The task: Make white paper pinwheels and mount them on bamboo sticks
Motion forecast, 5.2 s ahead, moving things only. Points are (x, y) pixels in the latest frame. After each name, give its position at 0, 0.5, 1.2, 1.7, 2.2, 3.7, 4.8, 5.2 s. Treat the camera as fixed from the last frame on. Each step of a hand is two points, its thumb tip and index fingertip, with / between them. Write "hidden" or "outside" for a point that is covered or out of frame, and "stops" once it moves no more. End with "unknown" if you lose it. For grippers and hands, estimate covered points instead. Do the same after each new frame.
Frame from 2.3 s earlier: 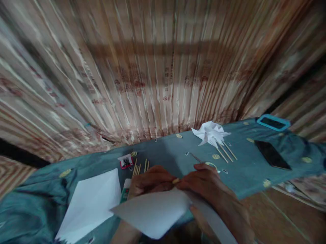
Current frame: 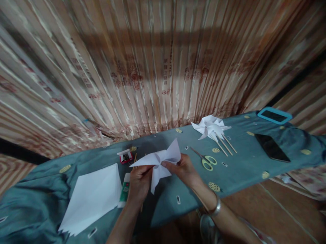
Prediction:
white paper pinwheel on a bamboo stick: (160, 163) (159, 165) (166, 173) (166, 172) (168, 170) (167, 176) (164, 173) (170, 166)
left hand: (157, 166)/(160, 167) (156, 171)/(159, 172) (161, 177)/(166, 178) (162, 176)/(167, 178) (168, 179)/(169, 180) (162, 186)/(168, 190) (159, 184)/(164, 181) (161, 185)/(163, 191)
right hand: (162, 163)/(163, 162) (160, 167)/(164, 170) (166, 173)/(168, 175) (166, 172)/(167, 174) (170, 172)/(170, 171) (170, 179)/(170, 176) (166, 175)/(166, 173) (172, 170)/(171, 167)

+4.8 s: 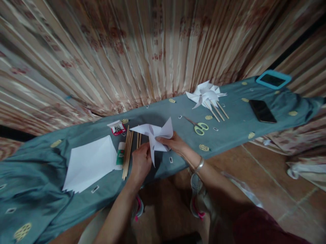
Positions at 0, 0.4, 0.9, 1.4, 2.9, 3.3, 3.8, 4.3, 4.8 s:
white paper pinwheel on a bamboo stick: (155, 138) (160, 131) (160, 130) (158, 124) (141, 104) (151, 109) (149, 105) (142, 104) (146, 96)
left hand: (150, 148)/(156, 146) (152, 148)/(155, 153) (151, 150)/(151, 160) (153, 145)/(155, 146) (151, 138)/(150, 134) (156, 141)/(155, 139) (154, 139)/(154, 135) (152, 138)/(151, 133) (158, 140)/(156, 136)
right hand: (156, 138)/(157, 138) (162, 132)/(162, 132) (162, 131)/(162, 131) (167, 128)/(163, 122) (150, 154)/(154, 156) (178, 116)/(179, 96) (168, 133)/(154, 127) (157, 154)/(163, 155) (157, 150)/(159, 154)

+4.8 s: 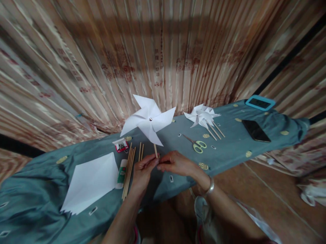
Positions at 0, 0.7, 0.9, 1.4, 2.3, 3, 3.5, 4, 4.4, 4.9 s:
white paper pinwheel on a bamboo stick: (150, 119) (164, 124) (165, 124) (167, 127) (165, 125) (159, 127) (153, 124) (151, 121) (165, 118) (192, 111)
left hand: (159, 159)/(158, 155) (162, 162)/(163, 159) (162, 162)/(163, 159) (164, 166)/(166, 162) (164, 164)/(165, 160) (165, 165)/(167, 162) (165, 162)/(167, 160) (171, 158)/(169, 154) (175, 156)/(170, 150) (170, 159)/(167, 152)
right hand: (158, 168)/(161, 173) (188, 141)/(177, 129) (174, 154)/(164, 147) (191, 138)/(181, 123) (181, 148)/(170, 139) (185, 143)/(175, 129) (169, 164)/(171, 167) (170, 165)/(170, 165) (179, 158)/(179, 162) (205, 143)/(207, 146)

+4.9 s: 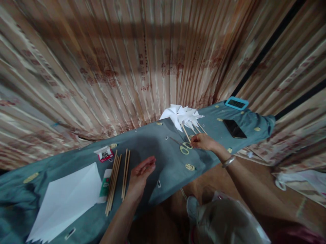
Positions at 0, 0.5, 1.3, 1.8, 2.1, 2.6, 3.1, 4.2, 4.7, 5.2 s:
white paper pinwheel on a bamboo stick: (177, 115) (178, 117) (178, 122) stops
left hand: (155, 165)/(153, 158) (158, 165)/(155, 159) (157, 167)/(155, 161) (141, 172)/(142, 166) (88, 191)/(89, 188) (89, 208)/(88, 197) (84, 209)/(90, 204) (72, 207)/(72, 208) (73, 209)/(76, 210) (77, 209)/(79, 206)
right hand: (190, 144)/(192, 148) (194, 141)/(194, 144) (194, 139)/(195, 140) (157, 164)/(154, 159) (143, 177)/(140, 164) (142, 175)/(140, 165) (142, 175)/(140, 165) (141, 174)/(140, 165) (141, 174)/(140, 165) (129, 179)/(125, 177)

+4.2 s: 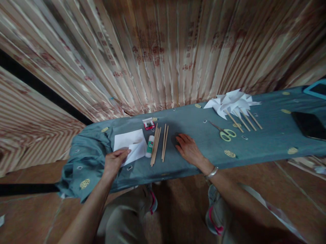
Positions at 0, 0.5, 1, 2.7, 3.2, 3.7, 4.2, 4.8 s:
square sheet of white paper: (130, 144) (131, 144) (130, 145) (129, 144) (129, 144) (130, 143) (167, 129) (197, 144)
left hand: (131, 150)/(130, 152) (132, 152)/(132, 154) (134, 153)/(133, 152) (131, 155)/(133, 155) (131, 156)/(133, 154) (125, 152)/(124, 148) (151, 142)/(155, 140) (180, 155)/(185, 152)
right hand: (177, 145)/(176, 138) (177, 145)/(176, 138) (168, 145)/(164, 143) (144, 232)/outside (142, 149)/(142, 152) (135, 147)/(137, 150) (189, 134)/(183, 131) (213, 163)/(204, 157)

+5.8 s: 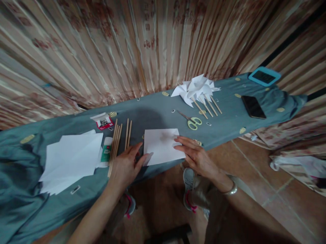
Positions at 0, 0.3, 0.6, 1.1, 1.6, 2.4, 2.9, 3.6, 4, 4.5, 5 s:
square sheet of white paper: (162, 146) (161, 143) (158, 143) (153, 142) (152, 143) (152, 144) (155, 142) (155, 143) stops
left hand: (149, 155)/(144, 144) (159, 163)/(161, 151) (151, 158)/(149, 140) (164, 174)/(165, 157) (163, 176)/(161, 157) (163, 176)/(160, 157) (161, 176)/(159, 156) (157, 168)/(160, 154) (139, 188)/(146, 171) (147, 164)/(143, 147) (149, 154)/(146, 151)
right hand: (184, 152)/(173, 149) (177, 150)/(170, 143) (166, 140)/(166, 128) (162, 139)/(159, 131) unknown

